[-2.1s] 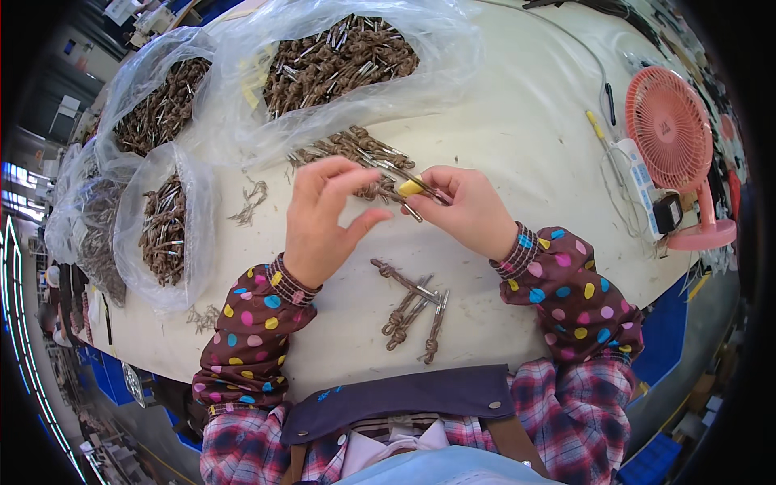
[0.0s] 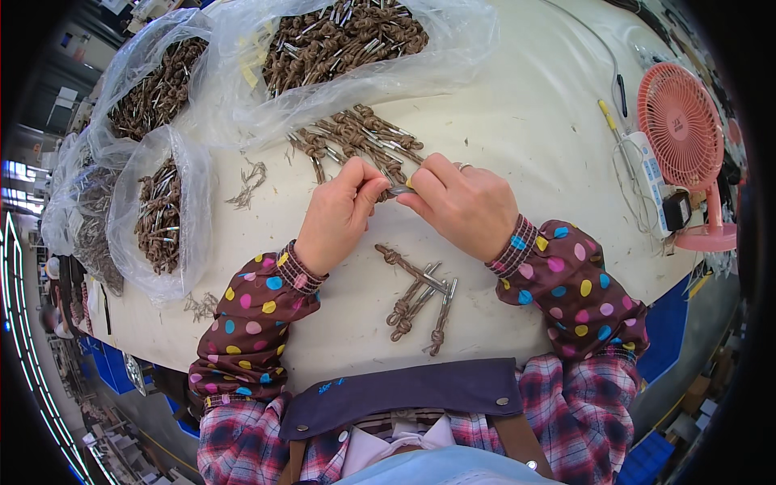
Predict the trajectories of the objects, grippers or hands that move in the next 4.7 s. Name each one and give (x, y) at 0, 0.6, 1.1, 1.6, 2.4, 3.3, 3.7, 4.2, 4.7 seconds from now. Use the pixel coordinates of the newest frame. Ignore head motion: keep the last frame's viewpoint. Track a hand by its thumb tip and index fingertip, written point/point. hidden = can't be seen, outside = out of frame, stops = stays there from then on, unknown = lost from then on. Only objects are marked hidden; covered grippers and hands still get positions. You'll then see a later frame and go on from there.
small metal thread snips: (401, 189) (400, 190) (416, 162) (424, 187) (424, 193) (403, 193) (404, 198) (421, 211) (417, 192)
knotted brown cord with metal tips: (386, 194) (387, 195) (400, 186) (401, 189) (398, 205) (387, 198) (387, 202) (392, 215) (385, 283)
knotted brown cord with metal tips: hidden hidden hidden hidden (342, 160) (342, 160) (342, 160) (342, 160) (359, 165)
left hand: (383, 180)/(377, 187) (384, 182)/(377, 187) (383, 183)/(376, 179) (392, 203)/(392, 186) (386, 206)/(400, 189) (382, 189)/(374, 186) (385, 192)/(377, 188) (346, 170)/(344, 161) (354, 177)/(358, 157)
right hand: (406, 200)/(430, 190) (408, 202)/(430, 194) (412, 176)/(426, 170) (413, 195)/(424, 182) (414, 202)/(423, 184) (409, 208)/(434, 194) (408, 211)/(433, 196) (410, 227)/(423, 209) (408, 205)/(413, 190)

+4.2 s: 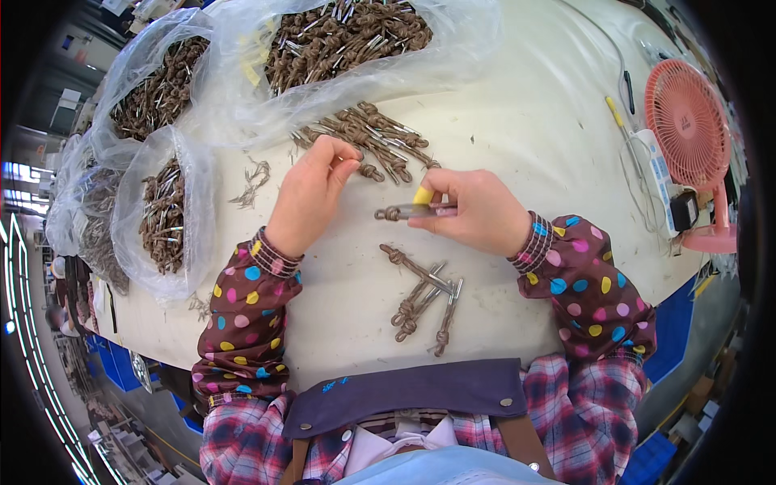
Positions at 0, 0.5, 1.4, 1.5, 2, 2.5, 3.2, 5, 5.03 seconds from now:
small metal thread snips: (427, 210) (423, 190) (432, 179) (430, 167) (432, 177) (407, 187) (433, 163) (438, 181) (438, 181)
knotted brown cord with metal tips: (398, 213) (390, 284) stops
knotted brown cord with metal tips: (365, 170) (365, 162) (395, 179) (398, 177) (396, 189) (391, 194) (398, 188) (402, 199) (400, 199)
left hand: (351, 168)/(349, 159) (359, 174)/(363, 155) (383, 191)/(388, 163) (387, 193)/(391, 166) (382, 178)/(383, 178) (385, 180)/(385, 184) (394, 190)/(390, 176) (378, 198)/(391, 183) (377, 196)/(389, 182)
right hand: (416, 226)/(429, 207) (414, 203)/(418, 189) (425, 183)/(429, 174) (424, 179)/(430, 178) (416, 182)/(430, 164) (413, 199)/(439, 189) (418, 184)/(429, 173) (422, 199)/(429, 182) (421, 200)/(428, 181)

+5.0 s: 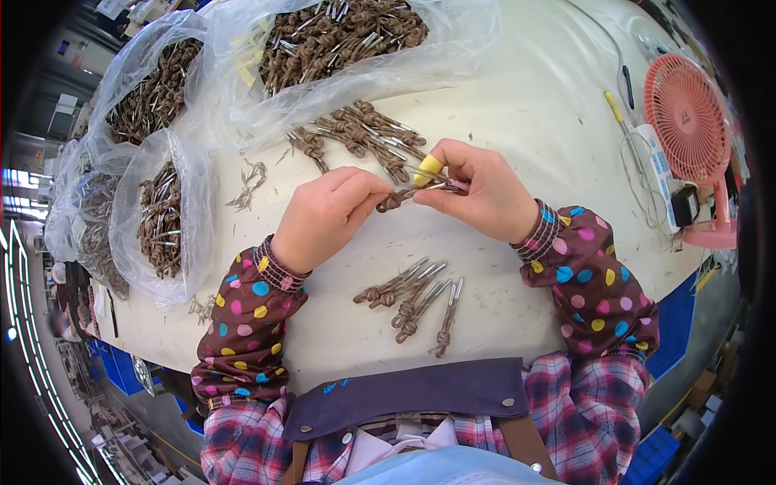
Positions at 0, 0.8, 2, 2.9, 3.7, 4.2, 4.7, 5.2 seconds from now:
small metal thread snips: (436, 179) (408, 189) (416, 249) (423, 187) (423, 194) (428, 190) (403, 188) (408, 190)
knotted brown cord with metal tips: (399, 199) (394, 193) (394, 278) stops
knotted brown cord with metal tips: (323, 166) (323, 166) (324, 189) (395, 185) (396, 190) (388, 193) (385, 197) (385, 199)
left hand: (375, 196)/(387, 182) (383, 193)/(383, 181) (349, 206)/(342, 180) (387, 183)/(393, 185) (385, 196)/(385, 180) (376, 178)/(373, 179) (380, 179)/(373, 181) (382, 183)/(372, 181)
right hand: (420, 199)/(427, 180) (419, 202)/(440, 189) (417, 259)/(417, 244) (418, 190)/(416, 172) (420, 196)/(418, 179) (413, 199)/(417, 185) (407, 201)/(430, 186) (406, 204)/(428, 181)

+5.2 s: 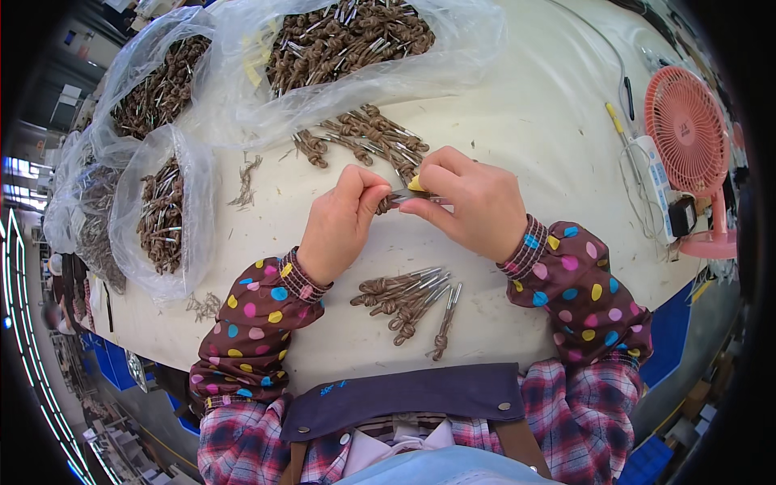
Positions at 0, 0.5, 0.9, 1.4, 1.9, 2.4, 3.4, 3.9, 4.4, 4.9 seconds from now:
small metal thread snips: (410, 195) (404, 197) (407, 200) (438, 182) (428, 196) (424, 201) (403, 198) (424, 196) (418, 217) (441, 179)
knotted brown cord with metal tips: (388, 204) (389, 205) (388, 206) (391, 197) (395, 196) (399, 195) (391, 201) (389, 195) (386, 220) (396, 264)
knotted brown cord with metal tips: (312, 149) (312, 149) (312, 149) (312, 149) (312, 149) (312, 149) (312, 149) (312, 149) (312, 158) (391, 177)
right hand: (408, 209)/(430, 187) (410, 209)/(433, 199) (411, 211)/(430, 196) (418, 196)/(423, 184) (421, 198)/(424, 180) (422, 202)/(423, 182) (408, 209)/(428, 196) (415, 207)/(425, 185) (411, 230)/(420, 205) (420, 187)/(421, 151)

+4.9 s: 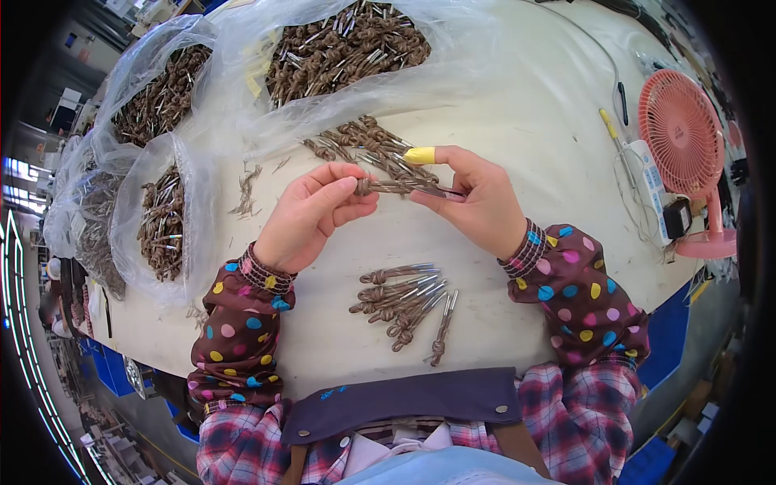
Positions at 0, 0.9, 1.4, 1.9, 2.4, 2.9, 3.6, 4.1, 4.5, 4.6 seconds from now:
small metal thread snips: (436, 188) (422, 196) (402, 204) (425, 175) (432, 189) (425, 205) (429, 202) (425, 197) (399, 206) (398, 206)
knotted brown cord with metal tips: (388, 187) (386, 204) (385, 212) (397, 196) (389, 195) (393, 198) (397, 198) (386, 198) (386, 211) (385, 211)
left hand: (346, 180)/(363, 173) (371, 193)/(373, 197) (382, 198)/(380, 203) (379, 196)/(379, 189) (384, 206)/(383, 182) (387, 207)/(391, 184) (379, 201)/(378, 192) (373, 196)/(361, 190) (382, 205)/(371, 197) (384, 206)/(371, 198)
right hand: (416, 197)/(417, 161) (408, 207)/(418, 179) (405, 214)/(426, 202) (417, 184)/(435, 176) (417, 192)/(424, 180) (421, 206)/(423, 187) (417, 203)/(424, 186) (411, 207)/(426, 180) (410, 217)/(427, 205) (410, 218)/(427, 206)

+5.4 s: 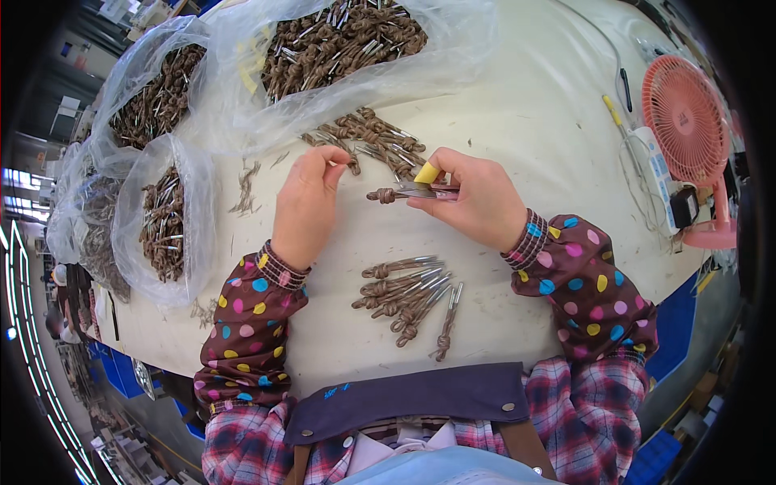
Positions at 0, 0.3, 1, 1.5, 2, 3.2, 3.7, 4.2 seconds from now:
small metal thread snips: (427, 190) (426, 193) (427, 195) (426, 198) (414, 197) (427, 197) (429, 184) (416, 245)
knotted brown cord with metal tips: (392, 195) (395, 196) (391, 202) (394, 201) (390, 203) (390, 196) (391, 193) (388, 260)
left hand: (343, 169)/(343, 158) (373, 200)/(380, 183) (377, 196)/(378, 187) (383, 199)/(386, 189) (381, 194)/(378, 192) (361, 180)/(361, 174) (385, 203)/(391, 177) (366, 173)/(353, 145)
right hand: (415, 202)/(430, 180) (415, 203)/(432, 185) (413, 203)/(432, 185) (412, 204)/(433, 185) (409, 207)/(434, 188) (413, 208)/(431, 186) (417, 196)/(433, 179) (415, 253)/(417, 240)

